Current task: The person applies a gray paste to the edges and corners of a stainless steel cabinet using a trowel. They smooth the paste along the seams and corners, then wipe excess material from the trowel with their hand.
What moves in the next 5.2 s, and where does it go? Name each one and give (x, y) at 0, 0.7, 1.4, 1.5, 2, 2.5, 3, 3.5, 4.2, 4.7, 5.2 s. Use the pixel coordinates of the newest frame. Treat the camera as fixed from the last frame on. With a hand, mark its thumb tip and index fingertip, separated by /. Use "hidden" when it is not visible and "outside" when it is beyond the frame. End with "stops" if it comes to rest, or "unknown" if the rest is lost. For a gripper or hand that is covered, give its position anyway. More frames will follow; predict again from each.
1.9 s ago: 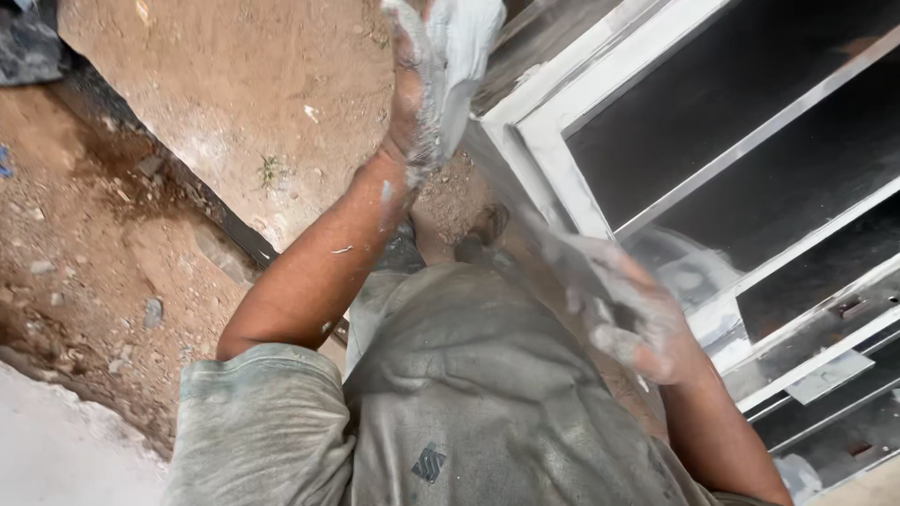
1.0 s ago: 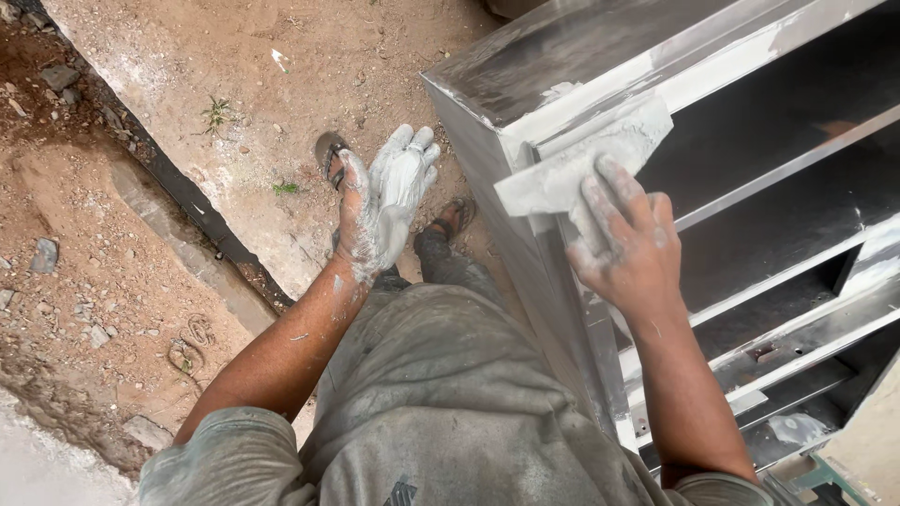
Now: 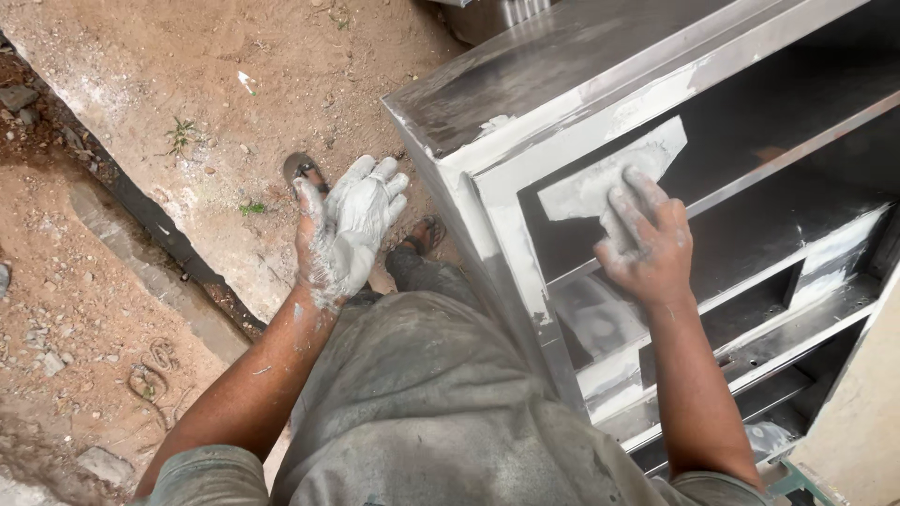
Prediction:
T-shaped putty trowel: (616, 183) (661, 165) (577, 167) (517, 193) (457, 251) (425, 257) (489, 282) (507, 303) (528, 325) (393, 155) (483, 295)
left hand: (297, 184)/(371, 160) (253, 58)/(355, 68) outside outside outside outside/(409, 10) outside/(422, 21) outside/(477, 42) outside outside outside
right hand: (603, 227)/(607, 180) (644, 214)/(662, 165) (547, 189)/(579, 185) (481, 219)/(517, 202) (388, 269)/(442, 253) (383, 264)/(433, 250) (428, 288)/(476, 273) (457, 313)/(498, 304) (526, 320)/(519, 331) (380, 158)/(382, 171) (455, 295)/(448, 288)

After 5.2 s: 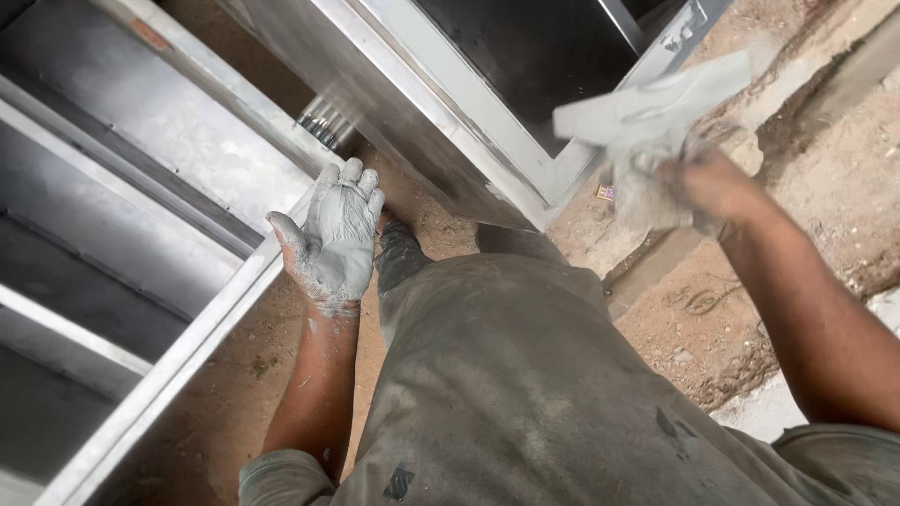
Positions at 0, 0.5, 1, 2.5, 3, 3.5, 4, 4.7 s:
T-shaped putty trowel: (650, 124) outside (639, 194) (574, 277) (513, 205) (450, 234) (424, 318) (407, 234)
left hand: (266, 218)/(333, 164) (356, 273)/(396, 203) (333, 269)/(371, 203) (289, 142)/(358, 120) (290, 133)/(360, 131) (271, 179)/(374, 158) (420, 188)/(441, 148) (399, 304)/(395, 279)
right hand: (655, 162)/(642, 159) (496, 39)/outside (629, 236)/(615, 223) (549, 322)/(580, 272) (445, 232)/(513, 209) (436, 298)/(469, 230) (494, 358)/(414, 292) (553, 207)/(613, 164)

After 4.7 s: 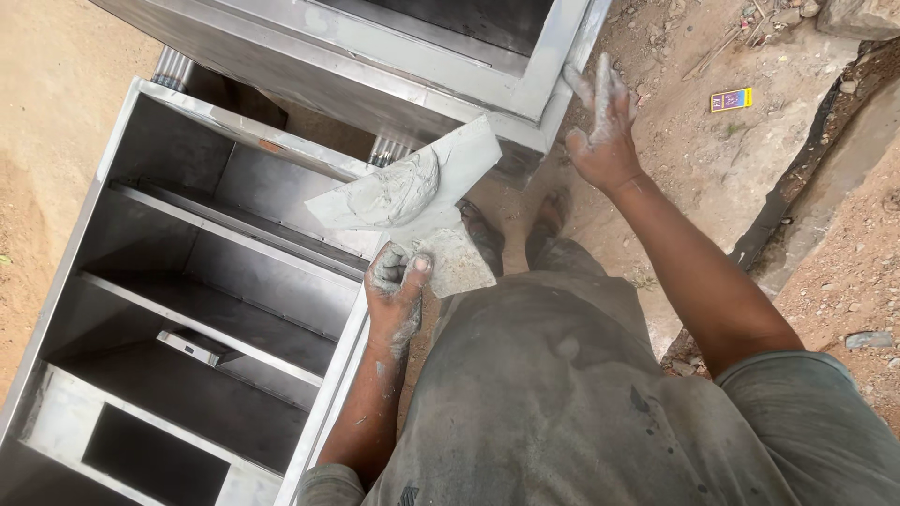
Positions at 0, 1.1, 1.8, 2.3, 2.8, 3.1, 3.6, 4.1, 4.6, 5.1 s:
T-shaped putty trowel: (415, 204) (426, 185) (409, 178) (346, 160) (343, 169) (346, 177) (369, 183) (442, 232) (576, 191) (446, 197)
left hand: (426, 265)/(421, 246) (433, 245)/(431, 233) (414, 233)/(414, 222) (339, 212)/(346, 196) (327, 220)/(340, 204) (328, 230)/(343, 210) (348, 232)/(365, 206) (371, 236)/(420, 218) (469, 211)/(516, 179) (409, 257)/(427, 206)
right hand: (578, 134)/(613, 58) (610, 71)/outside (582, 115)/(600, 62) (481, 167)/(453, 124) (548, 211)/(535, 155) (470, 155)/(441, 112) (540, 190)/(528, 138) (528, 262)/(593, 192) (698, 185)/(738, 85) (595, 120)/(621, 48)

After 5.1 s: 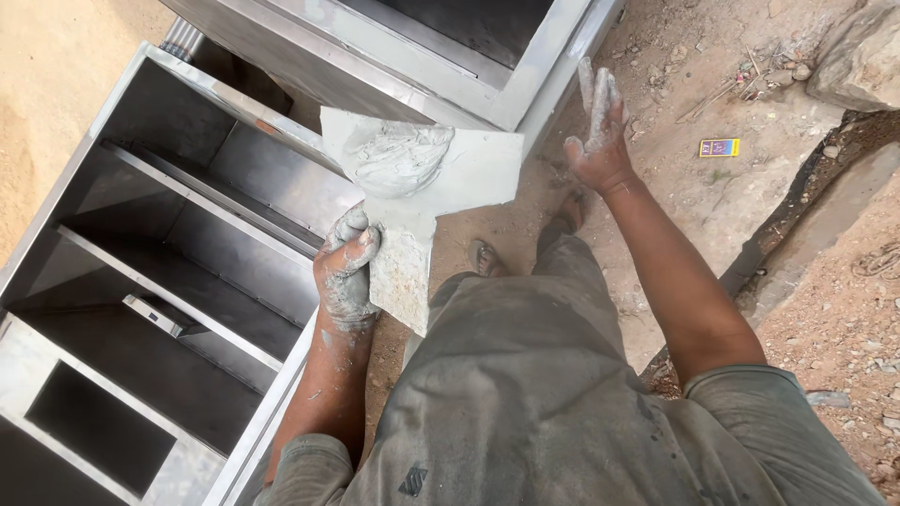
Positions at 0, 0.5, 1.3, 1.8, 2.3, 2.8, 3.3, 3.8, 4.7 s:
T-shaped putty trowel: (411, 190) (403, 261) (705, 55) outside outside (537, 22) outside (498, 68) (493, 7)
left hand: (364, 242)/(392, 197) (353, 298)/(383, 266) (571, 131)/(566, 134) (352, 38)/outside (388, 236)/(362, 148) (560, 303)/(481, 239) (460, 215)/(418, 195) (544, 268)/(494, 242) (541, 261)/(496, 224)
right hand: (576, 142)/(604, 76) (460, 268)/(473, 215) (709, 77)/(664, 52) outside outside outside/(510, 24) outside/(633, 19) (564, 16)/(514, 59) outside/(491, 19)

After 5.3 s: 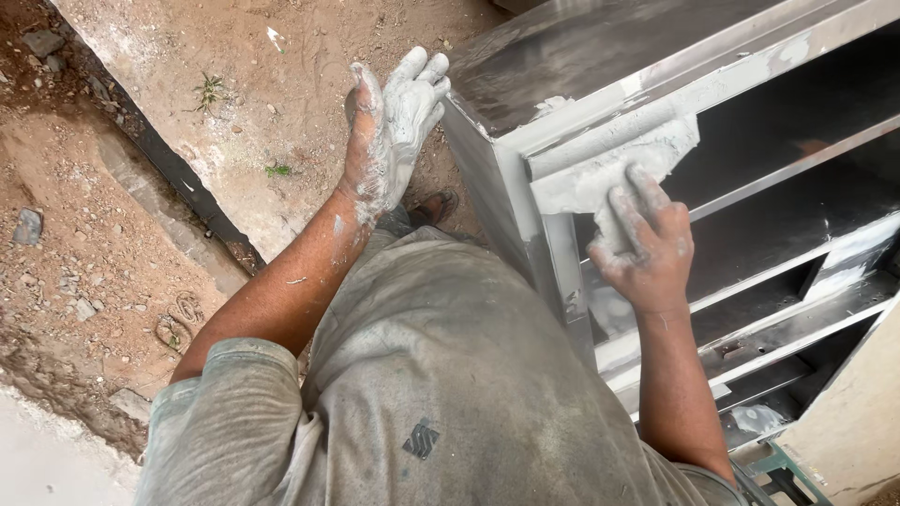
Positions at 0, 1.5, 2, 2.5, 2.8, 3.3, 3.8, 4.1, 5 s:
T-shaped putty trowel: (616, 176) (638, 151) (697, 174) (692, 119) (701, 205) (690, 228) (710, 154) (519, 252) (780, 103)
left hand: (354, 74)/(423, 47) (406, 64)/(476, 48) (388, 39)/(461, 27) (386, 61)/(454, 52) (390, 42)/(475, 26) outside outside outside outside
right hand: (604, 243)/(615, 200) (624, 227)/(635, 170) (679, 237)/(693, 173) (681, 191)/(693, 129) (692, 263)/(733, 187) (669, 251)/(662, 221) (660, 181)/(695, 182) (483, 256)/(518, 262) (747, 121)/(777, 129)

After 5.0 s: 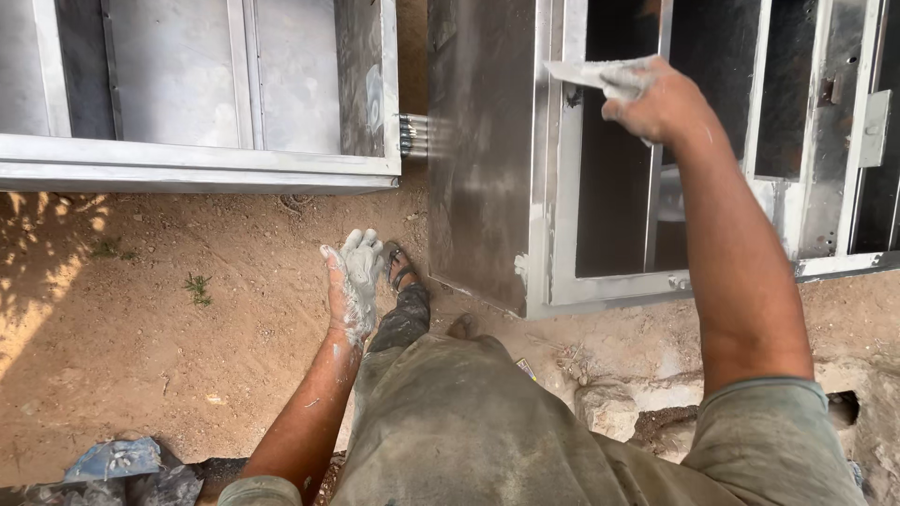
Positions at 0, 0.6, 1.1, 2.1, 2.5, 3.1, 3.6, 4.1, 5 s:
T-shaped putty trowel: (605, 77) (627, 215) (596, 117) (609, 152) (705, 260) (672, 339) (579, 317) (573, 304) (572, 360)
left hand: (322, 252)/(358, 231) (350, 207)/(391, 195) (349, 279)/(385, 245) (443, 266)/(480, 211) (403, 297)/(440, 245) (368, 234)/(421, 208) (415, 209)/(460, 206) (416, 211)/(454, 213) (396, 214)/(438, 214)
right hand: (606, 113)/(625, 78) (642, 263)/(627, 219) (632, 155)/(600, 135) (603, 155)/(592, 154) (696, 295)/(689, 274) (652, 361)/(646, 334) (570, 364)/(584, 319) (556, 345)/(576, 310) (563, 388)/(573, 343)

